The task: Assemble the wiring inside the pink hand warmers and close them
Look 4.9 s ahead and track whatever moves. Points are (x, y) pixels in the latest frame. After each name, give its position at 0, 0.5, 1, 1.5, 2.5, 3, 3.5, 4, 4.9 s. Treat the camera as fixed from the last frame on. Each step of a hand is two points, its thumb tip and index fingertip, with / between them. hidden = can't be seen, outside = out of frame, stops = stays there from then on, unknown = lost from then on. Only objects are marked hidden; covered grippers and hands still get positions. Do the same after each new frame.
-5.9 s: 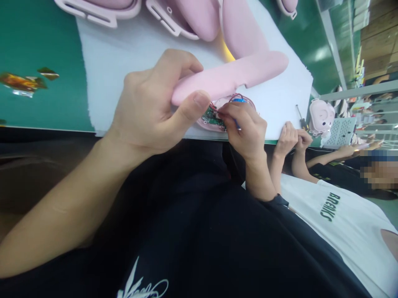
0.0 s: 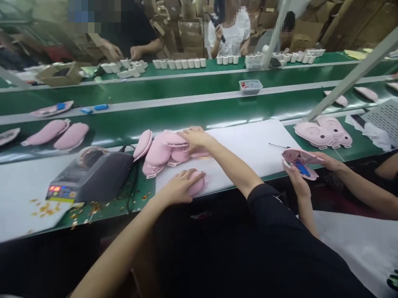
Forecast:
pink hand warmer: (195, 182) (186, 180) (187, 178) (189, 177) (192, 175) (188, 173) (188, 175) (196, 174) (194, 173)
pink hand warmer: (175, 138) (184, 149) stops
left hand: (186, 199)/(200, 174) (177, 188)/(177, 172) (172, 187)/(175, 172) (172, 188)/(176, 173) (170, 185)/(177, 172) (170, 184)/(176, 171) (170, 184)/(177, 173) (175, 187)/(180, 173) (179, 191)/(180, 173)
right hand: (186, 155)/(175, 135) (202, 182)/(203, 168) (200, 178)/(198, 178) (200, 175)/(199, 179) (200, 172)/(200, 174) (198, 180)/(200, 179) (181, 184)/(183, 186) (202, 174)/(201, 175) (203, 178)/(208, 180)

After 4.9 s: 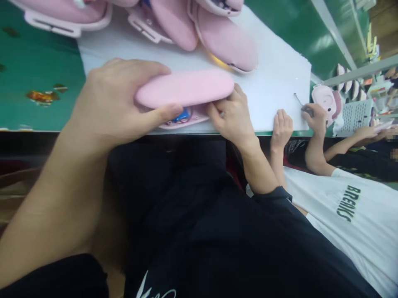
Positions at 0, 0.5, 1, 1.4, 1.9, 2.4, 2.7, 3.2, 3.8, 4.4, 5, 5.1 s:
pink hand warmer: (185, 94) (253, 108) (253, 108) hidden hidden hidden hidden hidden hidden hidden hidden hidden
pink hand warmer: (221, 6) (221, 6) (218, 87) (186, 84) (164, 69) (137, 54) (134, 59) (143, 60) (157, 72) (160, 74) stops
right hand: (208, 109)/(209, 115) (209, 167)/(205, 166) (226, 146)/(220, 145) (211, 122)/(205, 116) (185, 88)/(183, 89) (173, 101)/(160, 105) (175, 113)/(159, 94) (172, 106)/(165, 106) (181, 106)/(172, 106) (176, 117)/(178, 111) (172, 117)/(181, 113) (172, 118)/(180, 114)

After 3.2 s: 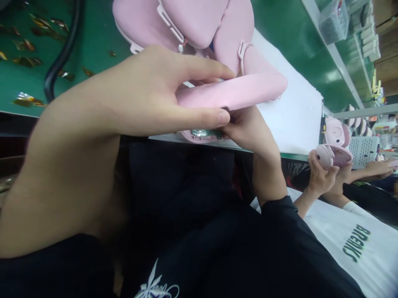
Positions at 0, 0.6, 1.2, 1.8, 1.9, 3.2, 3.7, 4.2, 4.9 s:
pink hand warmer: (230, 96) (222, 100) (222, 102) (220, 101) (219, 101) hidden hidden hidden (236, 80)
left hand: (229, 114)/(231, 83) (227, 114)/(231, 85) (223, 121)/(233, 89) (223, 125)/(233, 92) (223, 126)/(231, 94) (235, 105)/(243, 88) (241, 98)/(249, 77) (253, 97)/(253, 83) (239, 102)/(246, 71)
right hand: (209, 119)/(202, 119) (212, 119)/(203, 117) (206, 128)/(209, 123) (203, 128)/(210, 124) (204, 128)/(209, 126) (176, 138)/(173, 143) (185, 143)/(184, 143) (191, 140)/(189, 140) (212, 121)/(206, 114)

